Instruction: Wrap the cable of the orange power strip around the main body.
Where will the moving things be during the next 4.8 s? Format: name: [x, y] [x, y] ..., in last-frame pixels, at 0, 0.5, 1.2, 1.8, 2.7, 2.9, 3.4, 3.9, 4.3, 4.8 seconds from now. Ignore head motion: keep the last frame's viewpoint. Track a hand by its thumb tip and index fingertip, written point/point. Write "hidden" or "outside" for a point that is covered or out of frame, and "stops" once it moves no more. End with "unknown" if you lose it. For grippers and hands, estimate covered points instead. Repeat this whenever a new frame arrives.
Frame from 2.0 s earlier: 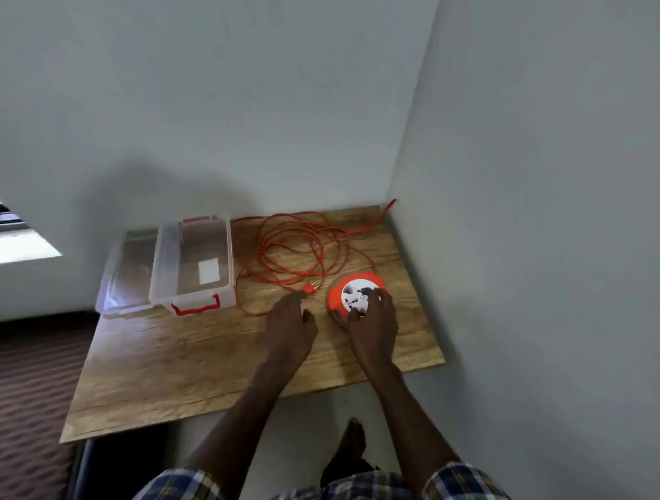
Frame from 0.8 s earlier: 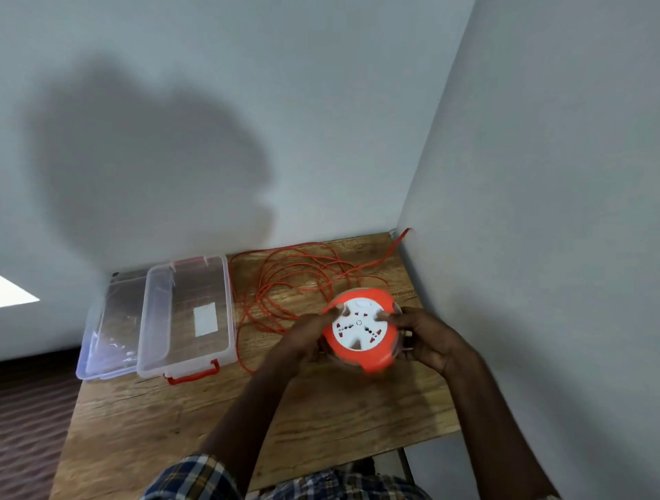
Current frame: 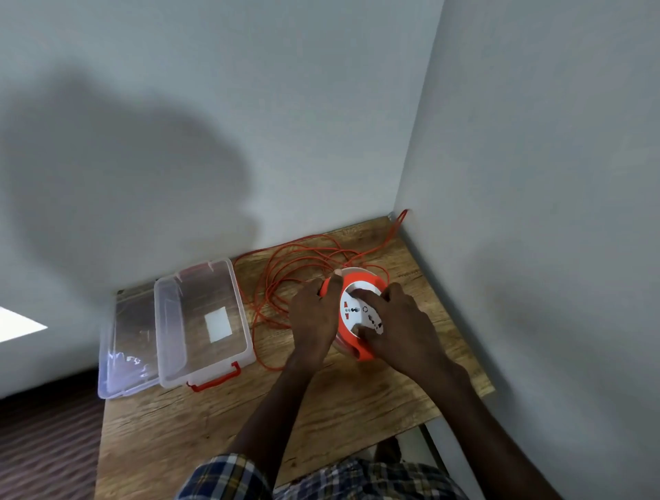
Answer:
round orange and white power strip with cable: [357, 312] [358, 315] [340, 317] [313, 324] [303, 307] [292, 305] [298, 308] [301, 324] stops
left hand: [335, 270]/[338, 301] [340, 270]/[341, 295] [318, 288]/[348, 296] [259, 294]/[313, 294] [261, 272]/[313, 279] [246, 274]/[301, 277] [260, 272]/[321, 279] [258, 290]/[321, 291] [268, 282]/[331, 292] [272, 279]/[318, 300]
right hand: [354, 324]/[355, 283] [344, 325]/[359, 286] [344, 309]/[348, 318] [318, 341]/[305, 292] [352, 320]/[344, 294] [344, 331]/[341, 289] [348, 285]/[336, 289] [349, 286]/[343, 282] [350, 291]/[346, 285] [321, 337]/[298, 307]

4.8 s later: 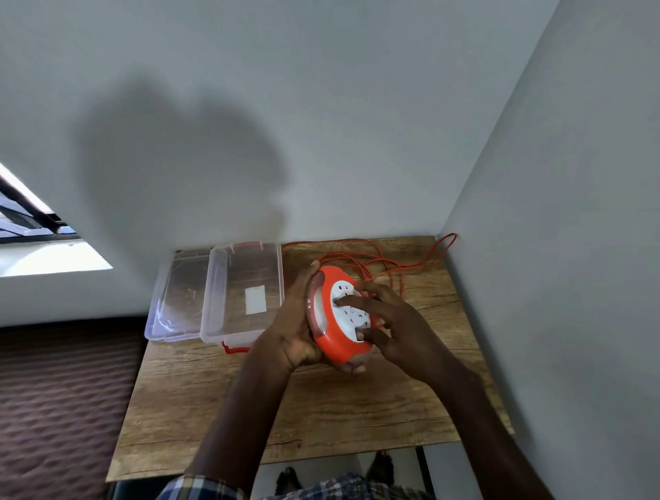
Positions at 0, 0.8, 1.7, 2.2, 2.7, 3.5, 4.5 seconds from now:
round orange and white power strip with cable: [341, 314] [349, 309] [345, 305] [348, 304] [349, 301] [343, 300] [350, 306]
left hand: [323, 264]/[358, 294] [357, 259]/[359, 282] [339, 257]/[359, 284] [352, 256]/[360, 281] [349, 258]/[355, 274] [332, 254]/[354, 281] [345, 256]/[361, 285]
right hand: [356, 328]/[342, 294] [357, 309]/[358, 284] [354, 322]/[362, 278] [350, 325]/[366, 295] [352, 321]/[367, 291] [358, 313]/[357, 295] [358, 314]/[364, 284]

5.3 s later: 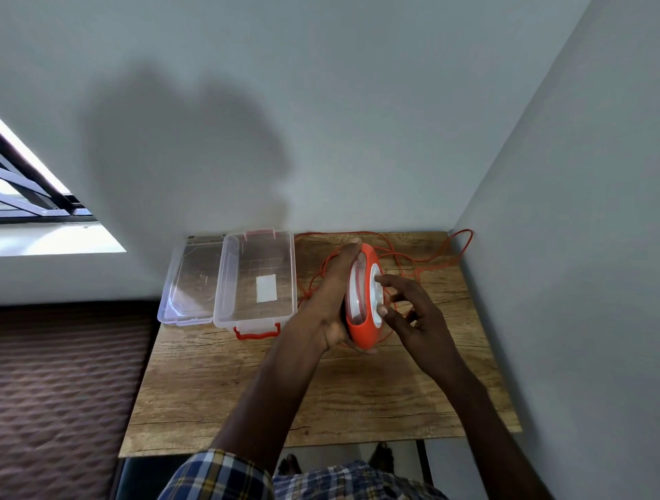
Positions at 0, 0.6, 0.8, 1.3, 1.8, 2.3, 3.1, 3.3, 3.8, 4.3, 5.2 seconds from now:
round orange and white power strip with cable: [365, 296] [363, 304] [360, 298] [355, 294] [357, 295] [362, 292] [376, 280] [375, 277] [373, 276] [364, 284] [356, 284]
left hand: [358, 248]/[381, 281] [363, 253]/[380, 284] [361, 249]/[379, 282] [355, 246]/[367, 273] [362, 244]/[376, 276] [365, 245]/[378, 278] [385, 232]/[388, 249] [380, 234]/[391, 262] [379, 241]/[387, 248] [362, 241]/[366, 258] [349, 238]/[367, 267]
right hand: [380, 305]/[381, 277] [374, 318]/[374, 283] [375, 314]/[365, 296] [363, 313]/[365, 277] [371, 308]/[376, 281] [375, 310]/[379, 281] [379, 303]/[375, 280] [382, 300]/[374, 276] [382, 291]/[383, 260] [375, 307]/[380, 264] [368, 305]/[368, 273]

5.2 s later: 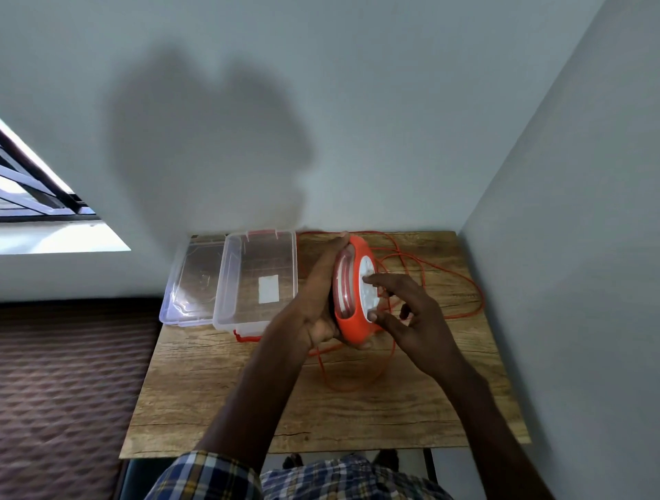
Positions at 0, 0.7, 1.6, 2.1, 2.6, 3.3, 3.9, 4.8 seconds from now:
round orange and white power strip with cable: [356, 289] [366, 295] [368, 297] [378, 299] [366, 292] [373, 299] [358, 288] [362, 292]
left hand: [348, 241]/[368, 270] [377, 245]/[377, 270] [367, 245]/[375, 280] unknown
right hand: [368, 310]/[368, 278] [377, 293]/[377, 269] [382, 315]/[375, 286] [386, 304]/[385, 278] [379, 310]/[384, 274] [375, 319]/[395, 278] [373, 312]/[379, 284] [374, 284]/[371, 293]

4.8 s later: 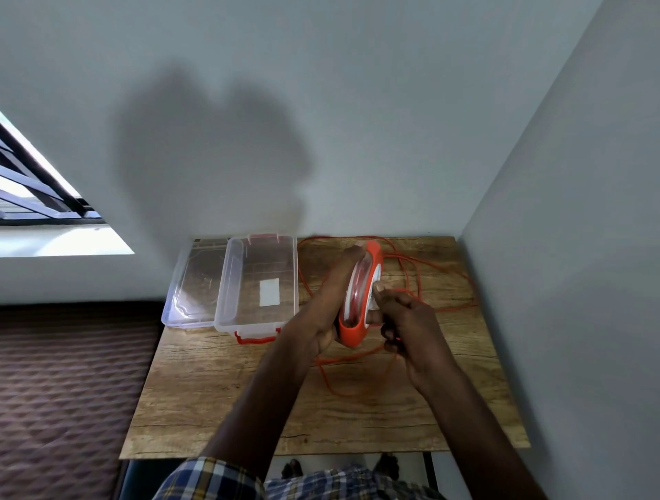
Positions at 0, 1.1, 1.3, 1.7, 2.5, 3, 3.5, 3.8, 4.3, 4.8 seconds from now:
round orange and white power strip with cable: [361, 294] [354, 296] [355, 298] [356, 295] [354, 296] [349, 296] [347, 297] [352, 297] [342, 287] [346, 294]
left hand: [357, 253]/[374, 275] [328, 256]/[367, 269] [327, 260]/[371, 271] [325, 255]/[367, 268] [328, 249]/[364, 268] [327, 254]/[368, 269] [325, 252]/[367, 270] [333, 252]/[367, 272] [312, 246]/[348, 263] [325, 250]/[362, 268]
right hand: [374, 286]/[370, 295] [347, 287]/[375, 273] [361, 284]/[379, 281] [363, 315]/[357, 278] [356, 311]/[356, 278] [358, 283]/[360, 262] [377, 312]/[345, 298] [370, 319]/[347, 289] [359, 294]/[350, 267] [368, 312]/[342, 293]

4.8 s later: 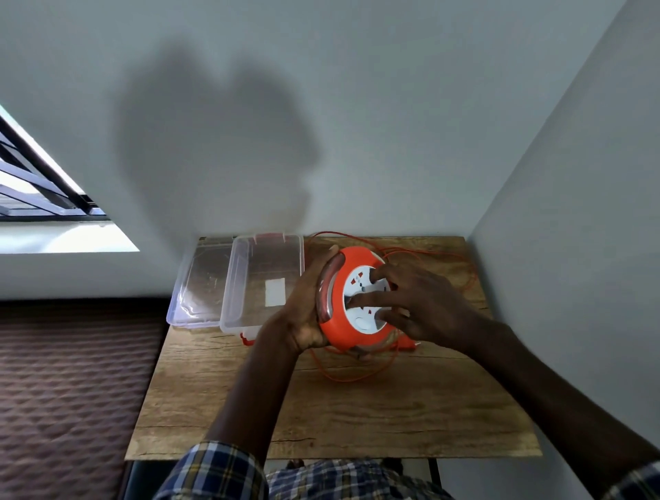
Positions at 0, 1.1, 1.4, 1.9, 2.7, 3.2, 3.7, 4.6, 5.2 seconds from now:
round orange and white power strip with cable: [356, 298] [358, 303] [361, 303] [354, 303] [358, 303] [363, 310] [357, 303] stops
left hand: [334, 252]/[372, 271] [336, 255]/[375, 274] [341, 257]/[376, 279] [328, 256]/[362, 276] [332, 256]/[367, 276] [347, 262]/[375, 286] [333, 254]/[369, 277] [326, 252]/[359, 273] [336, 252]/[370, 276]
right hand: [377, 316]/[351, 297] [378, 318]/[353, 298] [357, 303]/[377, 280] [375, 319]/[351, 286] [369, 318]/[356, 288] [364, 297]/[383, 292] [371, 324]/[357, 286] [367, 320]/[352, 285] [364, 291]/[377, 275]

